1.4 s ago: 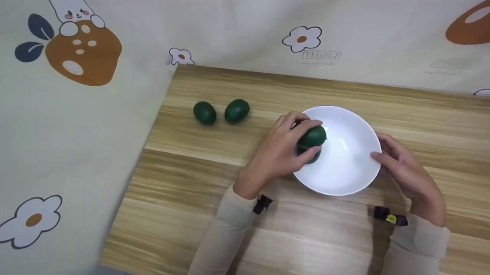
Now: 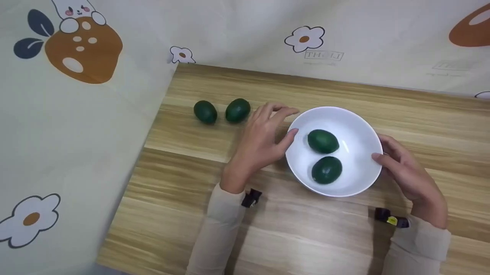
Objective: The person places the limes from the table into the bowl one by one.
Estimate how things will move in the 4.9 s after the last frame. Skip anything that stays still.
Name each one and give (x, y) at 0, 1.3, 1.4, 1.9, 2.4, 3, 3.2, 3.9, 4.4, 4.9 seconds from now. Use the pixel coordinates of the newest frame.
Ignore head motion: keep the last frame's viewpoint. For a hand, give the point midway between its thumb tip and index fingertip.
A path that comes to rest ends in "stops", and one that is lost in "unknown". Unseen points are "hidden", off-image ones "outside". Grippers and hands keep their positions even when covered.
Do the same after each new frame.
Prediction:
left hand: (294, 123) (256, 104) (255, 104) (249, 104) (247, 104) (247, 103) (246, 103) (246, 107) stops

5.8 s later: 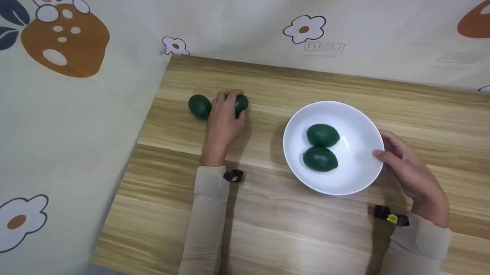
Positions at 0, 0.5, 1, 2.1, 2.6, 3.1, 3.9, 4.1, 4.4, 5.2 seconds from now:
green lime: (237, 105) (239, 105) (241, 104) (241, 102) (243, 103) (245, 102) stops
left hand: (242, 104) (243, 104) (244, 102) (243, 99) (246, 99) (248, 99) (252, 100) stops

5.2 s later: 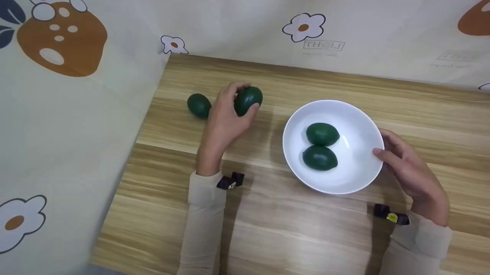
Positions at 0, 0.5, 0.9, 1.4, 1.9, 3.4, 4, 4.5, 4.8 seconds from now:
green lime: (247, 101) (249, 101) (251, 103) (256, 104) (262, 105) (273, 109) (277, 111) (281, 113) (283, 113)
left hand: (252, 97) (253, 98) (256, 98) (261, 100) (267, 102) (276, 107) (280, 108) (284, 111) (286, 111)

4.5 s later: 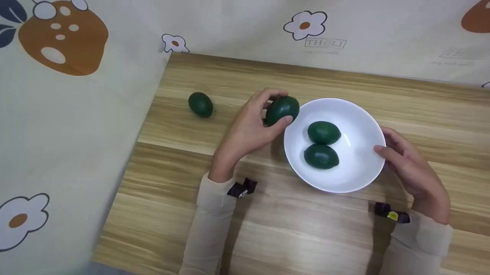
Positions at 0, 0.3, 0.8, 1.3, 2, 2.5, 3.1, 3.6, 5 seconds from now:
green lime: (282, 112) (284, 112) (287, 113) (289, 115) (294, 117) (300, 123) (299, 121) (306, 124) (319, 130)
left hand: (286, 109) (287, 110) (292, 111) (295, 114) (299, 116) (308, 121) (307, 120) (314, 124) (325, 131)

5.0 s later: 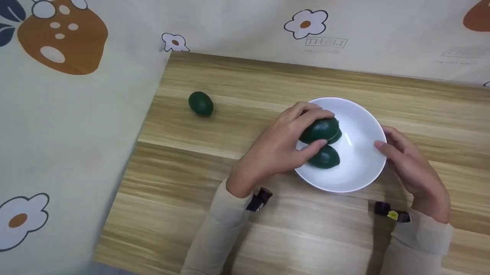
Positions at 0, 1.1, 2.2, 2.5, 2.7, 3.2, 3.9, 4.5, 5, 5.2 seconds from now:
green lime: (319, 130) (310, 147) stops
left hand: (326, 131) (296, 110) (269, 99) (259, 96) (256, 96) (244, 94) (232, 92) (224, 91) (208, 90) (206, 93)

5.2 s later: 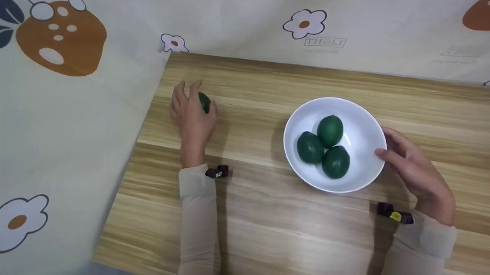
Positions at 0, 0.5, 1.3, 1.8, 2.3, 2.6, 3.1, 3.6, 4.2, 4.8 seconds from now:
green lime: (200, 104) (201, 104) (201, 104) (201, 104) (209, 102) (214, 102) (217, 101) (219, 100) (221, 100) (226, 100)
left hand: (205, 93) (205, 98) (205, 101) (205, 102) (211, 100) (217, 99) (220, 99) (222, 99) (225, 98) (231, 97)

